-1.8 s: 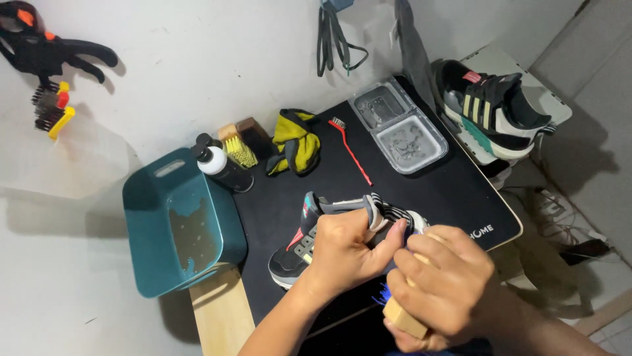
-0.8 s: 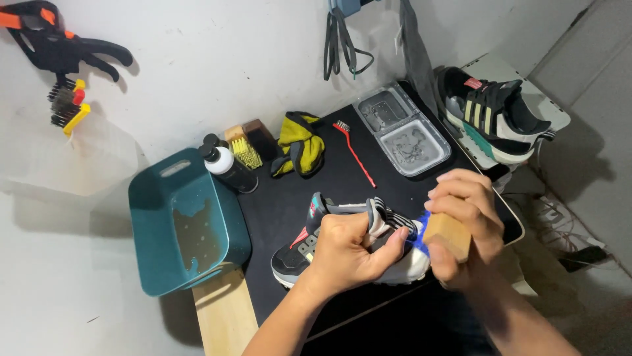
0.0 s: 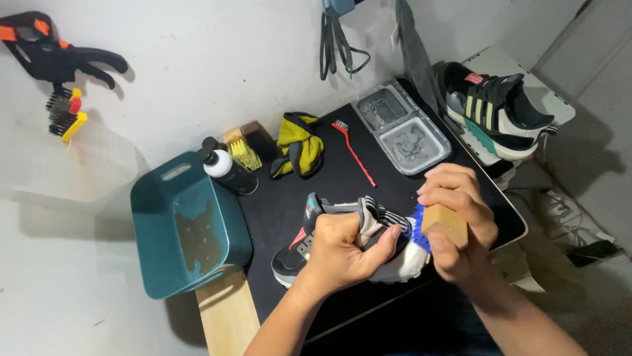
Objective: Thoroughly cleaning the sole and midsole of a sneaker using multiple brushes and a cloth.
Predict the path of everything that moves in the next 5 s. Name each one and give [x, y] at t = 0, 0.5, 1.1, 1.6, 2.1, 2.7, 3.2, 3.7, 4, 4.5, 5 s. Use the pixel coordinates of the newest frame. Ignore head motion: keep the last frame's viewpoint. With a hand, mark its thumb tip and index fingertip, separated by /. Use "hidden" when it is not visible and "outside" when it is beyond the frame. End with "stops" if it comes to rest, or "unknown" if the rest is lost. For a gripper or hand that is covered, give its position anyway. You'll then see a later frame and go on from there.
wooden brush with blue bristles: [438, 225] [403, 292] [420, 268] [423, 256] [405, 262] [364, 284] [373, 283] [398, 266] [409, 241] [410, 213] [409, 209]
left hand: [396, 229]/[350, 247] [391, 225]/[341, 243] [388, 217]/[348, 243] [371, 206]/[335, 233] [366, 203]/[330, 232] [363, 200]/[331, 231] [376, 208]/[352, 237] [371, 207]/[339, 237] [374, 206]/[339, 233] stops
right hand: [431, 228]/[422, 203] [393, 342]/[385, 289] [398, 300]/[392, 279] [387, 279]/[389, 276] [367, 289]/[364, 282] [349, 309]/[337, 301] [355, 310]/[340, 300] [366, 300]/[355, 292] [387, 260]/[385, 231] [391, 230]/[381, 204] [388, 222]/[383, 193]

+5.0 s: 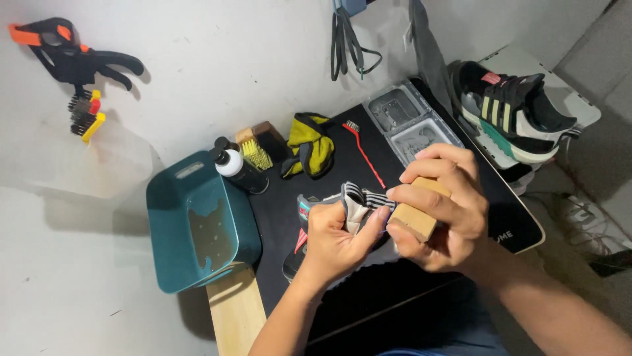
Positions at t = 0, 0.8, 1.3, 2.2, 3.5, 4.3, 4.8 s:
black and grey sneaker with pale yellow stripes: [353, 232] [359, 228] [354, 226] [351, 226] [339, 232] [346, 226] [352, 225]
wooden brush with blue bristles: [417, 210] [399, 269] [385, 274] [387, 267] [386, 257] [368, 272] [365, 276]
left hand: [385, 209]/[349, 237] [382, 205]/[346, 234] [369, 200]/[335, 231] [360, 199]/[326, 232] [368, 208]/[331, 236] [370, 200]/[348, 227] [375, 201]/[349, 230]
right hand: [395, 223]/[390, 193] [356, 297]/[348, 283] [348, 295]/[338, 285] [351, 293]/[341, 288] [367, 281]/[363, 243] [342, 297]/[333, 288] [345, 302]/[334, 294]

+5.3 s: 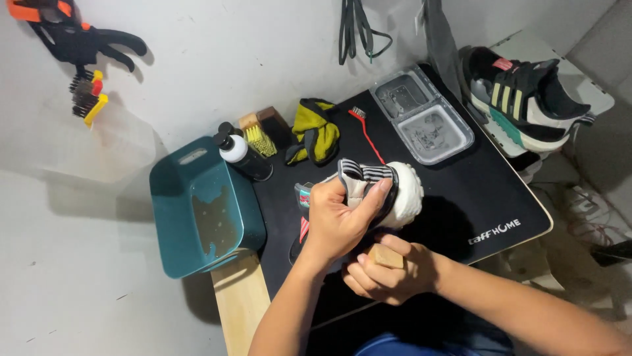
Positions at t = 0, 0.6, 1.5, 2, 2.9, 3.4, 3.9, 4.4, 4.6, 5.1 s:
black and grey sneaker with pale yellow stripes: [360, 208] [362, 211] [357, 212] [359, 211] [356, 220] [361, 218] [366, 219] [359, 216] [359, 212] [369, 226]
wooden brush with blue bristles: [385, 257] [376, 261] [374, 263] [373, 261] [419, 231] [440, 222] [424, 246] [419, 235] [407, 240] [453, 203]
left hand: [385, 183]/[363, 213] [384, 188]/[354, 220] [379, 186]/[346, 217] [384, 184]/[362, 215] [396, 202]/[361, 223] [402, 200]/[364, 219] [394, 193]/[361, 221] [393, 193]/[370, 217] [388, 189]/[369, 216] [394, 209]/[368, 224]
right hand: [359, 280]/[347, 272] [355, 293]/[343, 289] [350, 293]/[341, 278] [348, 289]/[341, 275] [402, 243]/[396, 216] [425, 248]/[417, 213] [398, 274]/[395, 257] [388, 249]/[388, 227] [378, 272]/[371, 261] [470, 188]/[442, 189]

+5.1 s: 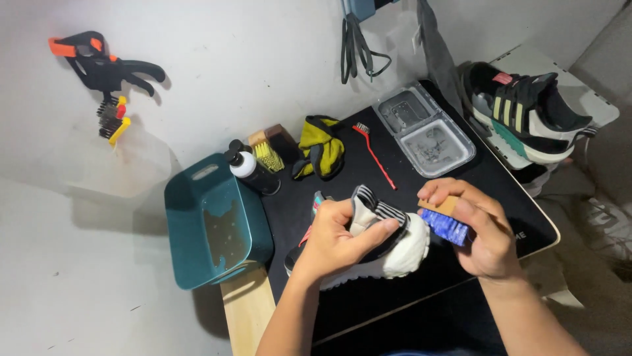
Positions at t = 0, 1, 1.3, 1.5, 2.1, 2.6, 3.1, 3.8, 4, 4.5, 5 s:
black and grey sneaker with pale yellow stripes: [363, 240] [402, 251] [383, 255] [379, 258] [359, 253] [363, 247] [367, 240] [370, 238] [375, 235] [373, 234] [373, 244]
wooden brush with blue bristles: [444, 219] [484, 288] [478, 285] [482, 275] [375, 281] [359, 318] [358, 316] [393, 258] [367, 322] [380, 300] [409, 245]
left hand: [387, 224]/[363, 239] [381, 249]/[362, 232] [333, 298]/[321, 248] [329, 302]/[319, 274] [352, 314]/[324, 291] [331, 326]/[336, 297] [336, 315]/[338, 286] [347, 317]/[348, 288] [344, 297]/[349, 287] [348, 308]/[348, 283] [348, 322]/[347, 295]
right hand: [459, 205]/[434, 205] [461, 292]/[457, 275] [455, 288]/[453, 272] [467, 268]/[458, 260] [356, 297]/[370, 261] [344, 341]/[348, 303] [344, 348]/[342, 328] [373, 265]/[378, 249] [350, 347]/[342, 342] [359, 323]/[357, 312] [393, 243]/[390, 232]

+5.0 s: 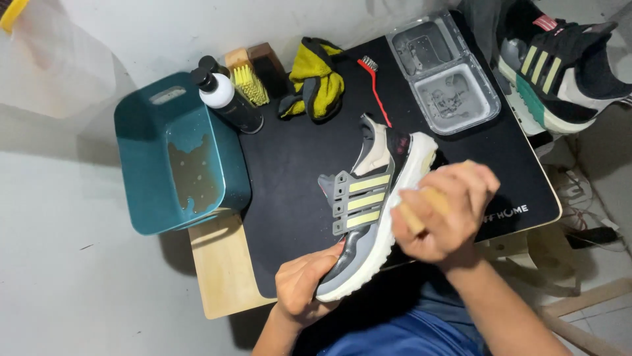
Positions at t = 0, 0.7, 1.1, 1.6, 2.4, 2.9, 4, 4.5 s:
black and grey sneaker with pale yellow stripes: [375, 203] [372, 202] [373, 195] [367, 196] [373, 194] [369, 208] [363, 205] [316, 216]
wooden brush with blue bristles: [421, 210] [390, 261] [388, 265] [360, 304] [373, 291] [404, 276] [495, 183] [438, 142]
left hand: [337, 291]/[337, 257] [331, 291]/[331, 260] [345, 280]/[341, 250] [343, 258]/[348, 247] [346, 261]/[356, 250] [352, 290]/[350, 263] [349, 276]/[327, 252] [311, 282]/[282, 264]
right hand: [402, 206]/[400, 191] [371, 288]/[365, 261] [365, 279]/[364, 248] [336, 315]/[340, 297] [334, 343]/[325, 321] [368, 313]/[367, 294] [563, 187]/[507, 161] [452, 151]/[477, 119]

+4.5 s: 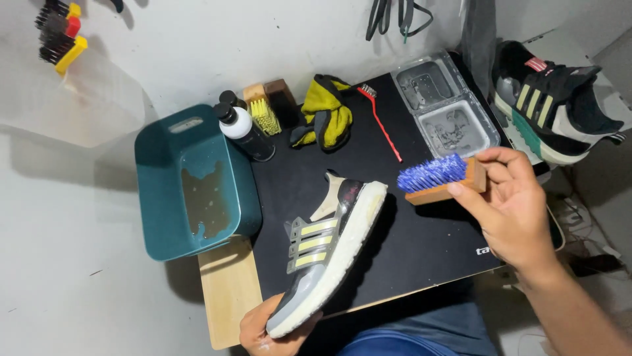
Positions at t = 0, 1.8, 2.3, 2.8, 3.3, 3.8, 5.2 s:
black and grey sneaker with pale yellow stripes: [326, 247] [312, 254] [322, 241] [319, 231] [319, 235] [318, 238] [336, 241]
wooden brush with blue bristles: [442, 179] [351, 155] stops
yellow and grey cloth: [323, 113] hidden [353, 306] [346, 263] [335, 299] [339, 293] [366, 266]
left hand: [321, 314]/[293, 295] [308, 320]/[286, 306] [311, 327]/[295, 302] [310, 320]/[293, 293] [296, 325]/[297, 301] [292, 331]/[303, 302] [306, 334]/[312, 295]

